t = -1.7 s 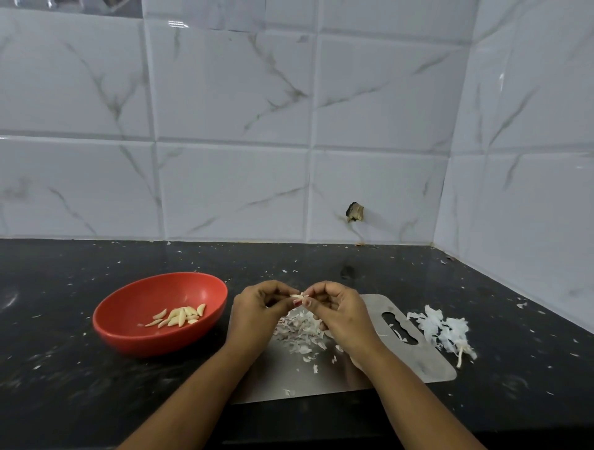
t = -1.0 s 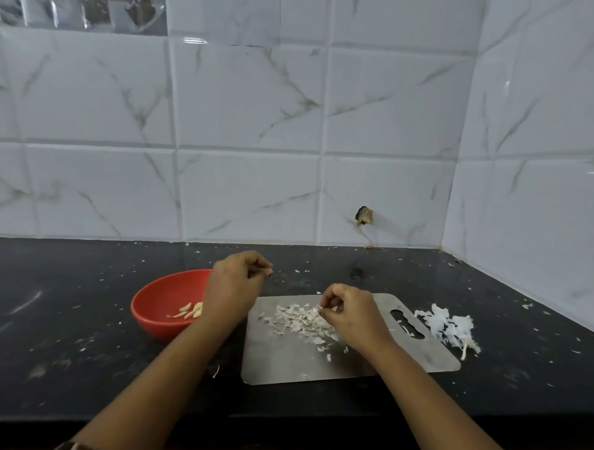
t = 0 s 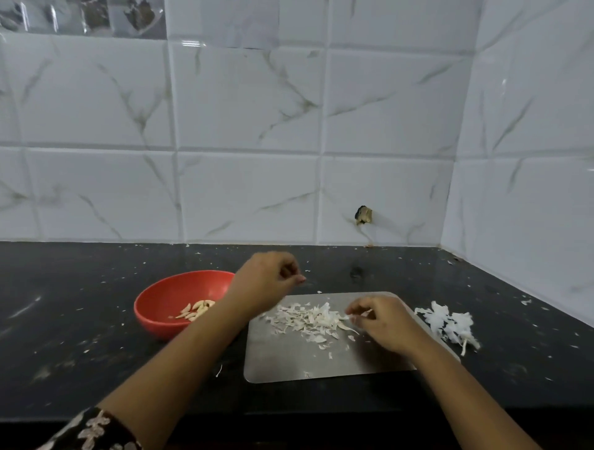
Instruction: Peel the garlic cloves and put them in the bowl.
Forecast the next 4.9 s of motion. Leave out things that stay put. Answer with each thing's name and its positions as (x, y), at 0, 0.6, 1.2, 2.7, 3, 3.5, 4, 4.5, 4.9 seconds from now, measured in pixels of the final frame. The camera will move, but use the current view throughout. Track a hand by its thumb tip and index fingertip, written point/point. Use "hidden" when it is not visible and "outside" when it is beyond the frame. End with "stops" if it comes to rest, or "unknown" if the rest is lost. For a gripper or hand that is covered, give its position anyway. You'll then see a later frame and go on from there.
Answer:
slender garlic clove: hidden (351, 320) (324, 301) (319, 297) (323, 298) (314, 298) (320, 299) stops
left hand: (304, 275)/(298, 279) (318, 314)/(331, 308) (322, 297)/(326, 299) (316, 292)/(316, 299) (320, 297)/(322, 298) (316, 299)/(318, 297) (319, 301)/(321, 301) (321, 304)/(319, 304) (326, 304)/(321, 306)
right hand: (349, 316)/(342, 313) (354, 313)/(343, 312) (326, 300)/(319, 304) (323, 303)/(317, 308) (326, 299)/(320, 302) (318, 308)/(333, 325) (319, 301)/(326, 307) (320, 300)/(327, 309) (325, 298)/(327, 306)

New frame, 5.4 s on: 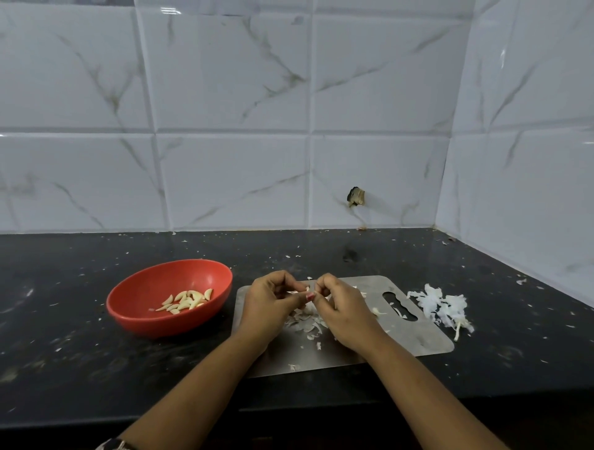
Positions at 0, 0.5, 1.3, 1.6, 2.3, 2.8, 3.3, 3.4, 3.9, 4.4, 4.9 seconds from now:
left hand: (311, 296)/(304, 293) (317, 303)/(311, 286) (308, 298)/(313, 293) (310, 295)/(315, 292) (308, 298)/(310, 296) (305, 289)/(310, 280) (309, 294)/(311, 291) (308, 293)/(310, 292) (306, 283)/(310, 303) (299, 281)/(296, 303) (305, 287)/(311, 289)
right hand: (310, 292)/(312, 298) (316, 294)/(305, 292) (312, 296)/(311, 292) (309, 297)/(313, 295) (308, 297)/(312, 301) (310, 296)/(309, 299) (312, 297)/(306, 281) (313, 296)/(305, 285) (307, 291)/(314, 294) (303, 290)/(307, 295) (307, 287)/(311, 287)

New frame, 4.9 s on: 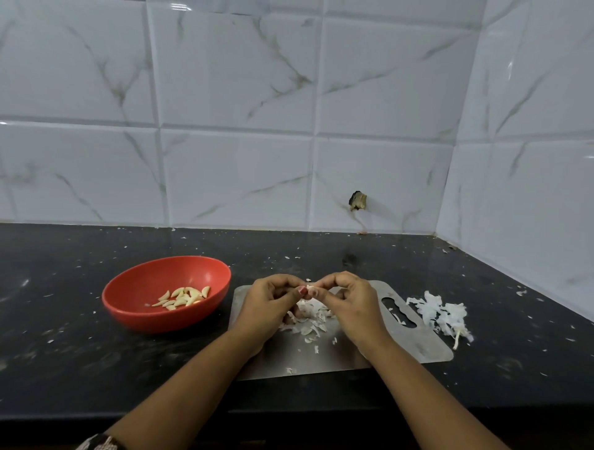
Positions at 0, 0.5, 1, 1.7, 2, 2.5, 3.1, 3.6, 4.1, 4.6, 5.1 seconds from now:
slender garlic clove: (308, 289) (308, 294) (310, 288) (314, 289) (306, 290) (202, 264) hidden hidden hidden hidden hidden
curved garlic clove: hidden hidden hidden hidden hidden hidden hidden (357, 299) (354, 297) (316, 285) (312, 280)
left hand: (304, 289)/(310, 291) (303, 292)/(309, 295) (306, 292)/(306, 295) (307, 291)/(314, 286) (304, 295)/(305, 293) (200, 269)/(195, 274) (179, 286)/(181, 288) (286, 273)/(291, 276) (327, 302)/(330, 290) (313, 287)/(313, 290) (308, 284)/(309, 284)
right hand: (306, 289)/(310, 288) (306, 292)/(310, 293) (311, 288)/(308, 284) (315, 288)/(319, 281) (319, 286)/(329, 282) (310, 298)/(314, 299) (317, 293)/(309, 294) (398, 293)/(388, 289) (347, 303)/(341, 303) (315, 284)/(314, 288) (312, 286)/(308, 288)

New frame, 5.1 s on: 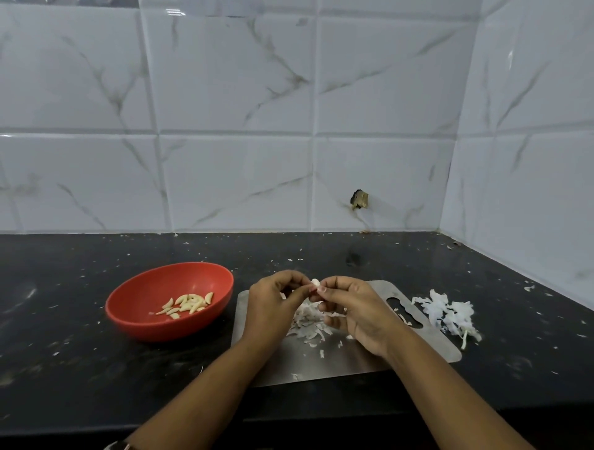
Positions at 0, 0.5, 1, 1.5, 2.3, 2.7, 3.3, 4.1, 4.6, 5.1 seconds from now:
curved garlic clove: (316, 283) (323, 288) (318, 288) (316, 294) (320, 289) (318, 290) (316, 287) (315, 289) (314, 296) (314, 297)
left hand: (311, 288)/(312, 287) (316, 292)/(324, 283) (315, 286)/(319, 284) (313, 292)/(315, 289) (307, 288)/(309, 288) (313, 288)/(320, 284) (307, 288)/(315, 288) (312, 289)/(312, 287) (312, 292)/(309, 295) (310, 296)/(308, 302)
right hand: (316, 289)/(312, 291) (318, 295)/(313, 297) (316, 291)/(308, 295) (315, 298)/(308, 302) (319, 285)/(306, 295) (318, 289)/(311, 304) (320, 284)/(311, 301) (314, 295)/(310, 294) (314, 301)/(312, 303) (312, 301)/(311, 306)

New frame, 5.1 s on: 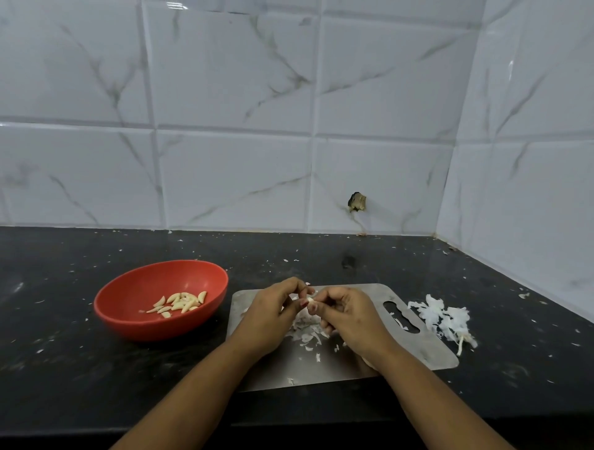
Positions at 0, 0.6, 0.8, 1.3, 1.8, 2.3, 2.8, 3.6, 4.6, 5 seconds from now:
curved garlic clove: (310, 299) (315, 288) (311, 290) (311, 295) (310, 295) (317, 287) (320, 286) (311, 302) (309, 294) (292, 281)
left hand: (306, 298)/(304, 304) (307, 302)/(308, 301) (299, 292)/(312, 290) (308, 297)/(310, 297) (306, 293)/(311, 288) (307, 287)/(311, 287) (304, 294)/(305, 285) (305, 297)/(299, 311) (305, 295)/(311, 288) (291, 281)/(297, 275)
right hand: (308, 303)/(307, 308) (319, 288)/(307, 289) (316, 292)/(307, 292) (310, 299)/(306, 297) (310, 299)/(307, 301) (316, 289)/(313, 292) (318, 292)/(312, 283) (312, 303)/(305, 312) (311, 294)/(303, 302) (321, 290)/(306, 304)

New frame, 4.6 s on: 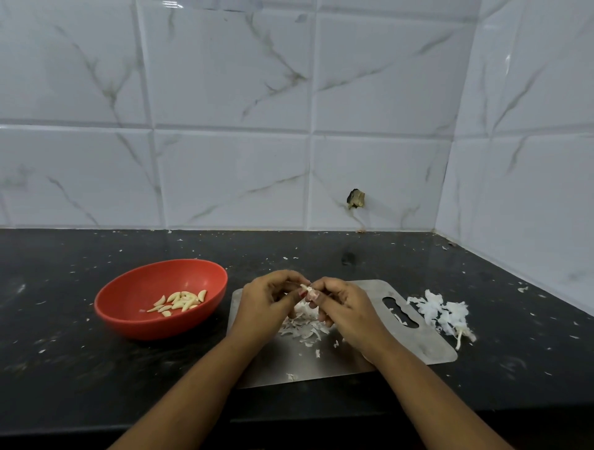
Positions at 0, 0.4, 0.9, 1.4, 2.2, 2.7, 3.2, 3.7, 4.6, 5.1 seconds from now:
curved garlic clove: (308, 290) (291, 278) (306, 287) (307, 288) (308, 289) (309, 294) stops
left hand: (304, 292)/(310, 285) (290, 278)/(296, 272) (306, 289)/(312, 278) (308, 288)/(312, 280) (305, 290)/(309, 288) (309, 294)/(316, 288) (305, 290)/(309, 285) (306, 294)/(312, 291) (303, 291)/(308, 284) (307, 294)/(309, 280)
right hand: (310, 291)/(303, 298) (320, 287)/(306, 301) (305, 290)/(311, 287) (304, 291)/(309, 292) (305, 292)/(310, 287) (312, 300)/(330, 288) (316, 292)/(321, 282) (314, 295)/(326, 283) (307, 293)/(318, 275) (306, 302)/(311, 294)

